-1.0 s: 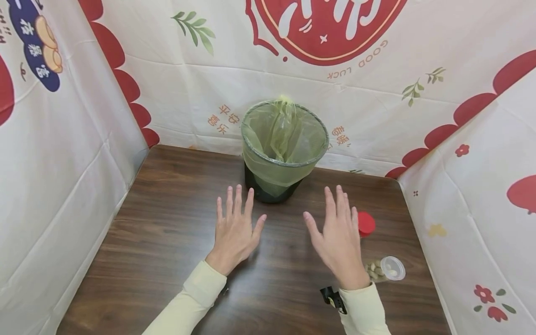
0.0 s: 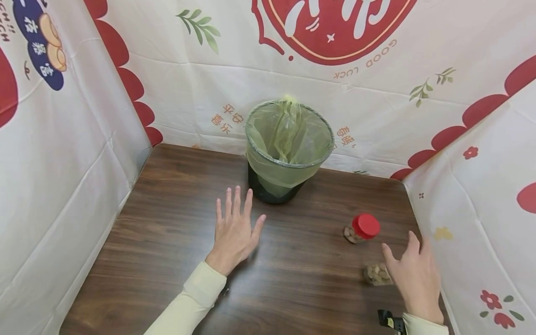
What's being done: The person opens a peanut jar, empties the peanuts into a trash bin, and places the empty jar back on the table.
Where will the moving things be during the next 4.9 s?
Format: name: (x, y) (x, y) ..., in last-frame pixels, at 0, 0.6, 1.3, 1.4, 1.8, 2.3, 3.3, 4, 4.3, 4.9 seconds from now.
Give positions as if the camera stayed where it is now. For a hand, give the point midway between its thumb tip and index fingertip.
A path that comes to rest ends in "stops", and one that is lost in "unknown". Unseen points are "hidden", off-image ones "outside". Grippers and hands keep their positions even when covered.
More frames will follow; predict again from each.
clear plastic peanut jar: (379, 274) (379, 274) (381, 271) (384, 269) (395, 249) (374, 220) (279, 219) stops
clear plastic lid: hidden (391, 267) (398, 266) (400, 263) (413, 247) (395, 220) (298, 218) (292, 217) stops
right hand: (408, 239) (396, 259) (402, 261) (405, 259) (417, 240) (394, 213) (295, 212) stops

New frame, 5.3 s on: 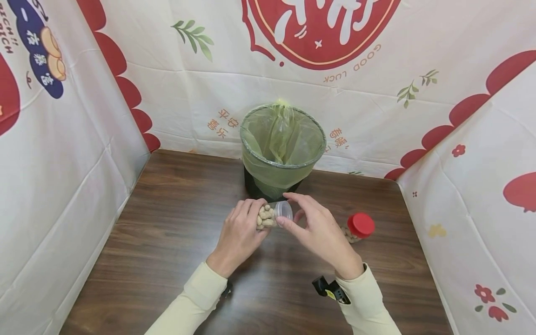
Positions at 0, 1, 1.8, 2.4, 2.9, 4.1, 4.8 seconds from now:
right hand: (288, 208) (287, 210) (286, 220) (288, 213) (287, 217) (289, 217) (288, 222)

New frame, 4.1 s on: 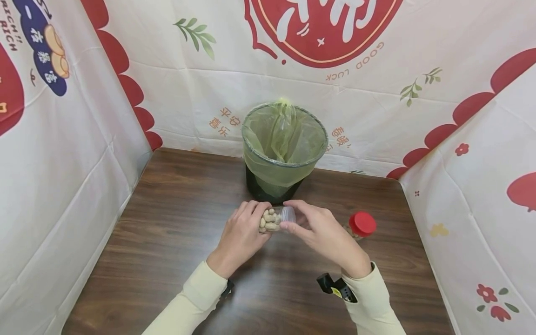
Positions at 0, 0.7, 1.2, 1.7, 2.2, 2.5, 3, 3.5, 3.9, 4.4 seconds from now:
clear plastic peanut jar: (270, 220) (269, 221) (267, 222) (253, 209) (245, 207) (241, 203) (232, 198) (228, 195) (224, 192) (225, 177)
clear plastic lid: (288, 218) (289, 220) (297, 217) (319, 204) (325, 207) (324, 219) (320, 237) (320, 246) stops
left hand: (278, 218) (281, 222) (277, 225) (262, 213) (256, 210) (253, 206) (246, 201) (240, 198) (237, 195) (236, 179)
right hand: (290, 215) (289, 221) (299, 219) (323, 203) (330, 207) (327, 217) (325, 235) (326, 246) (327, 240) (335, 204)

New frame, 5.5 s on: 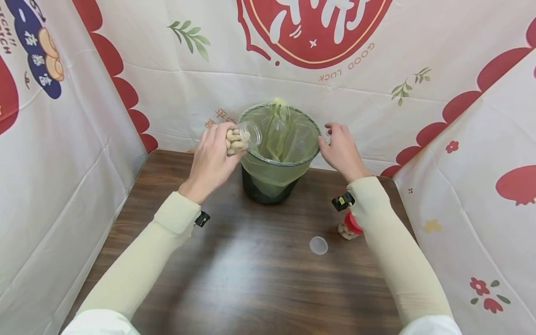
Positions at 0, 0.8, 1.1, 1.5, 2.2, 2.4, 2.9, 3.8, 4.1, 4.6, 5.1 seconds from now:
clear plastic peanut jar: (240, 139) (252, 109) (256, 102) (254, 99) (257, 107) (258, 109) (266, 112) (272, 117) (272, 115) (275, 100) (274, 118)
left hand: (248, 140) (256, 111) (255, 105) (251, 99) (255, 97) (257, 100) (268, 102) (272, 107) (271, 107) (271, 91) (274, 105)

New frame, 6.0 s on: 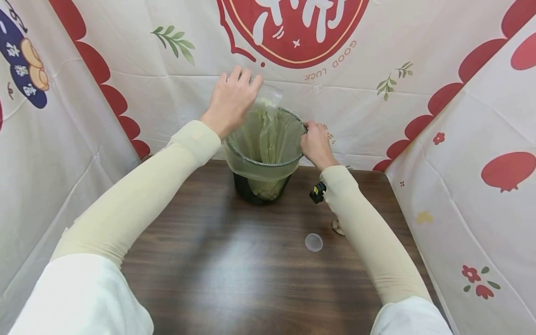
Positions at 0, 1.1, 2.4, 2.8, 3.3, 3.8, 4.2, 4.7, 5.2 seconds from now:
clear plastic peanut jar: (266, 95) (261, 115) (242, 104) (236, 110) (230, 125) (217, 141) (197, 158) (186, 178) (188, 208)
left hand: (259, 88) (256, 104) (245, 102) (241, 112) (238, 125) (223, 141) (206, 158) (204, 177) (207, 208)
right hand: (314, 128) (314, 127) (316, 129) (313, 142) (316, 156) (318, 172) (314, 185) (313, 195) (313, 203)

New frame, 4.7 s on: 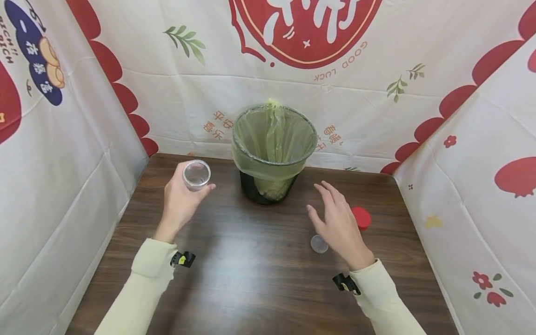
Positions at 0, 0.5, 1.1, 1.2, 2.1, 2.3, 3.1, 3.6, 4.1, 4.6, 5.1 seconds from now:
clear plastic peanut jar: (196, 176) (196, 206) (184, 219) (182, 219) (179, 222) stops
jar with red lid: (359, 220) (359, 220) (359, 220) (359, 220) (359, 220) (359, 220) (359, 220) (359, 220) (354, 223) (353, 222) (348, 213)
left hand: (213, 176) (214, 207) (201, 220) (199, 222) (190, 221) (191, 215) (214, 194) (229, 198) (233, 199) (231, 199) (229, 196)
right hand: (321, 195) (320, 204) (311, 207) (310, 209) (311, 214) (313, 212) (337, 199) (367, 193) (365, 211) (362, 215) (358, 207)

